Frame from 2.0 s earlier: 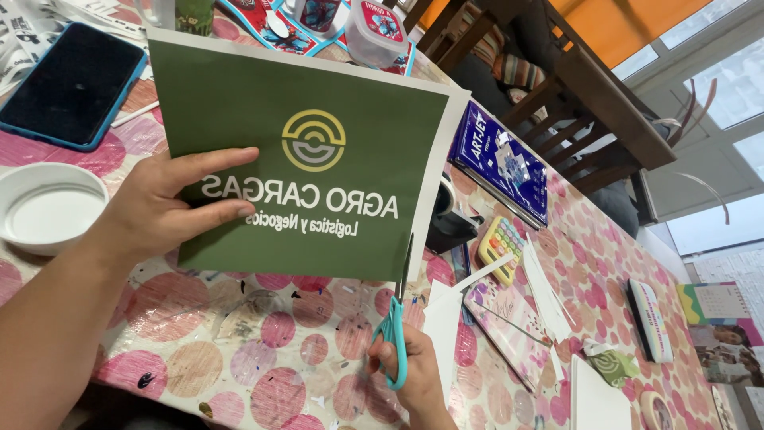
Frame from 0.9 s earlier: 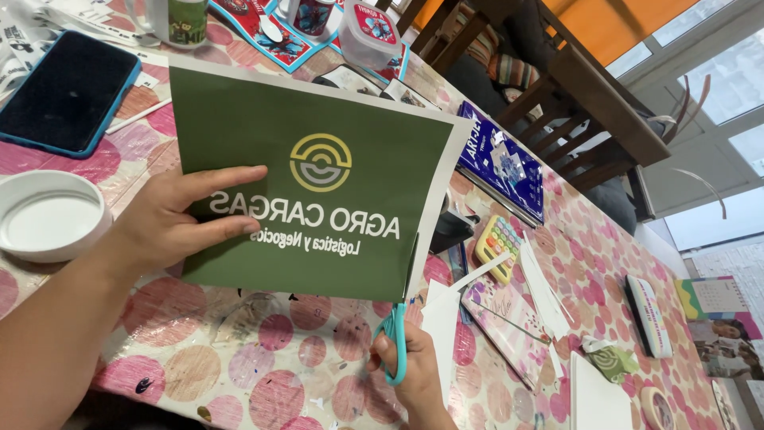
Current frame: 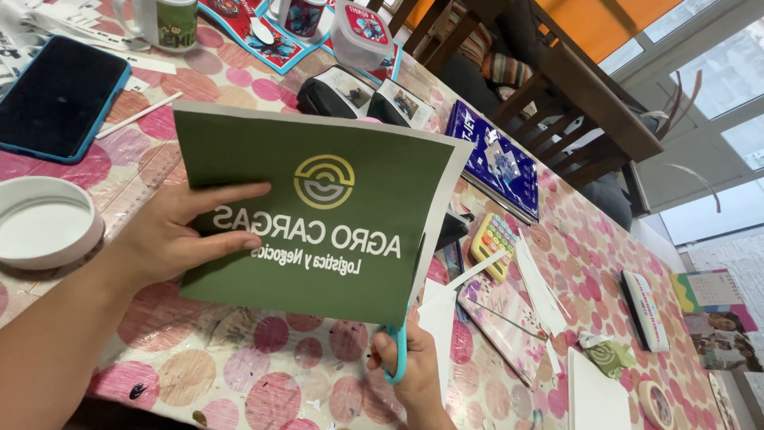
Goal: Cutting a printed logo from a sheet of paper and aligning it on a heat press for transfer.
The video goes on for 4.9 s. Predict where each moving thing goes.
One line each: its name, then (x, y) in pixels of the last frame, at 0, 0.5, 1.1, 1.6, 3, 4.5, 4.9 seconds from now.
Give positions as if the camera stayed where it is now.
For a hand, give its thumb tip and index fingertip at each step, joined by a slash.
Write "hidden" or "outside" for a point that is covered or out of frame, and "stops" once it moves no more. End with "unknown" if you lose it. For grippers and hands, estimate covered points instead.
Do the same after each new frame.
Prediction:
green printed logo sheet: (313, 215) (322, 227) (321, 226) (330, 249) (336, 275) (325, 354) (359, 283)
turquoise-handled scissors: (400, 328) (409, 329) (408, 332) (416, 336) (427, 326) (418, 307) (467, 301)
left hand: (253, 244)/(266, 189) (259, 258)/(277, 205) (260, 259)/(276, 203) (268, 272)/(290, 220) (276, 286)/(304, 237) (288, 334)/(340, 289) (307, 343)/(333, 294)
right hand: (376, 334)/(377, 348) (379, 349)/(373, 337) (390, 355)/(376, 342) (374, 344)/(377, 311) (389, 333)/(390, 315) (382, 325)/(406, 294) (419, 300)/(449, 293)

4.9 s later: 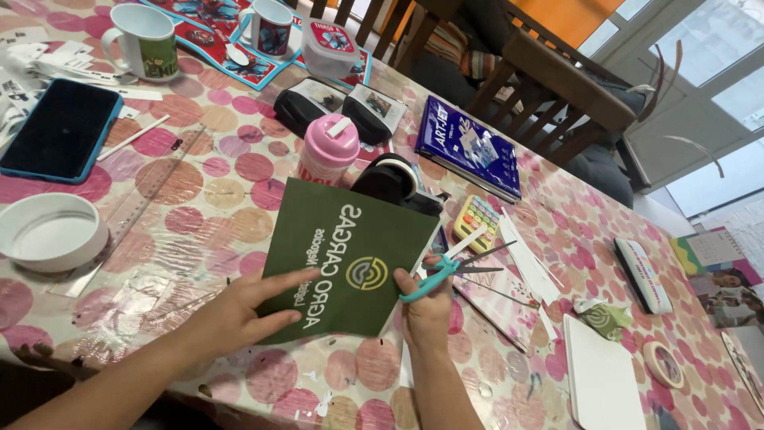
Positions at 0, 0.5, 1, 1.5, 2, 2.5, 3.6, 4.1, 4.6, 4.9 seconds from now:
green printed logo sheet: (340, 263) (304, 182) (261, 133) (276, 148) (277, 149) (274, 147) (287, 164) (300, 184) (305, 217) (316, 202)
turquoise-handled scissors: (444, 270) (413, 275) (363, 287) (368, 290) (370, 290) (369, 289) (376, 294) (382, 301) (383, 312) (390, 308)
left hand: (296, 317)/(316, 273) (258, 228)/(270, 200) (225, 203)/(224, 158) (235, 217)/(236, 172) (237, 219)/(238, 175) (237, 219)/(237, 175) (245, 234)/(249, 190) (254, 245)/(259, 202) (256, 250)/(266, 206) (261, 257)/(272, 206)
right hand: (400, 275)/(427, 266) (391, 277)/(392, 268) (353, 312)/(346, 323) (358, 314)/(350, 326) (360, 314)/(351, 326) (356, 314)/(355, 328) (356, 311)/(361, 328) (361, 308)/(362, 324) (362, 310)/(364, 323) (368, 325)/(360, 315)

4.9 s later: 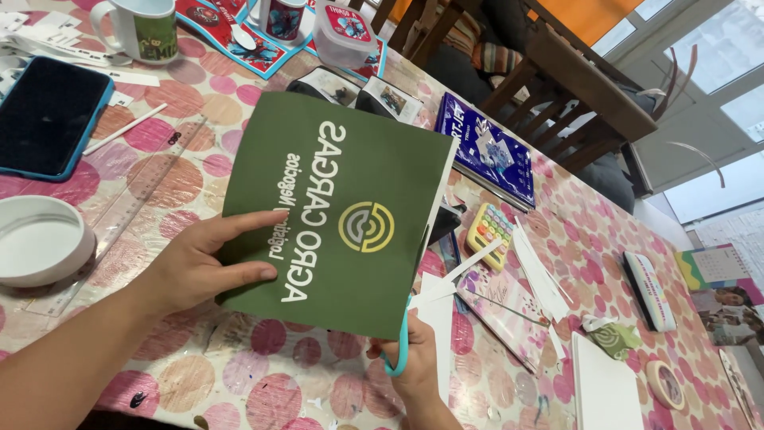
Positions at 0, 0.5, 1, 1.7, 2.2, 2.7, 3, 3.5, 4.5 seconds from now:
green printed logo sheet: (332, 215) (325, 247) (313, 216) (318, 228) (316, 228) (323, 238) (323, 239) (325, 250) (325, 262)
left hand: (270, 274)/(284, 217) (267, 283)/(282, 223) (258, 247)/(274, 206) (262, 259)/(275, 210) (263, 260)/(276, 210) (267, 266)/(283, 215) (268, 265)/(283, 215) (270, 272)/(290, 225) (273, 280)/(294, 232)
right hand: (379, 346)/(371, 334) (384, 343)/(372, 338) (371, 332)/(368, 340) (378, 337)/(365, 334) (380, 340)/(367, 344) (377, 321)/(363, 312) (377, 325)/(366, 317) (402, 310)/(369, 307) (376, 326)/(375, 311)

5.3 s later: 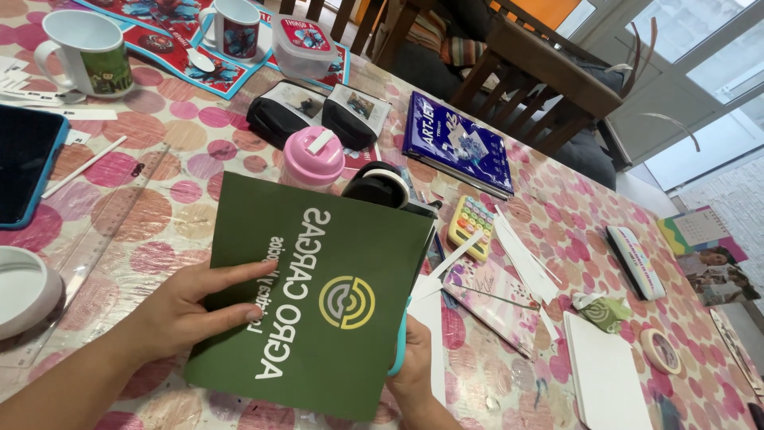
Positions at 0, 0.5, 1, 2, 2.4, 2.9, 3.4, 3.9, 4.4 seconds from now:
green printed logo sheet: (308, 296) (306, 301) (308, 296) (191, 263) stops
turquoise-handled scissors: (402, 325) (404, 323) (401, 324) (492, 362) (507, 383) stops
white paper offcut strips: (429, 306) (429, 306) (429, 306) (429, 306) (411, 313) (410, 305) (470, 302) (519, 245) (526, 271)
left hand: (253, 314)/(273, 266) (253, 318)/(275, 271) (255, 315)/(277, 266) (161, 318)/(135, 254) (307, 352)/(320, 293) (377, 337)/(382, 303) (397, 361)/(405, 311) (392, 370)/(406, 320) (389, 375)/(401, 324)
right hand: (366, 339)/(363, 319) (369, 335)/(365, 320) (369, 336)/(366, 321) (476, 367)/(478, 381) (386, 293)/(431, 306) (398, 289)/(417, 279) (459, 280)/(476, 269) (524, 259)/(536, 228) (578, 290)/(594, 297)

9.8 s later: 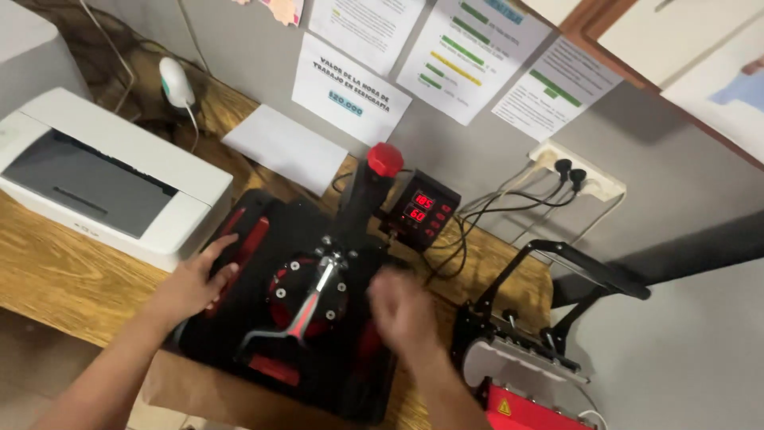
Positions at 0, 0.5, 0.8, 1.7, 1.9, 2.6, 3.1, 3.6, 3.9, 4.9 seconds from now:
black and red heat press swing head with lever: (298, 305) (295, 307) (283, 305) (331, 313) (354, 319) (416, 273) (427, 256) (425, 255) stops
brown protective sheet: (227, 400) (227, 400) (227, 400) (227, 400) (227, 400) (264, 330) (334, 290) (233, 198) (137, 216) (127, 218)
left hand: (233, 267)/(237, 238) (227, 274)/(234, 241) (223, 269)/(229, 237) (269, 308)/(254, 290) (242, 344)/(257, 326) (225, 317)/(201, 260) (318, 217)/(351, 186) (282, 176)/(302, 161) (195, 245)/(213, 236) (235, 358)/(245, 342)
right hand: (378, 287)/(379, 281) (242, 392)/(267, 387) (220, 429)/(259, 422) (352, 192)/(361, 173) (276, 333)/(287, 315) (414, 333)/(420, 310) (436, 323)/(438, 303) (441, 312)/(441, 291) (446, 303)/(446, 283) (314, 387)/(315, 378)

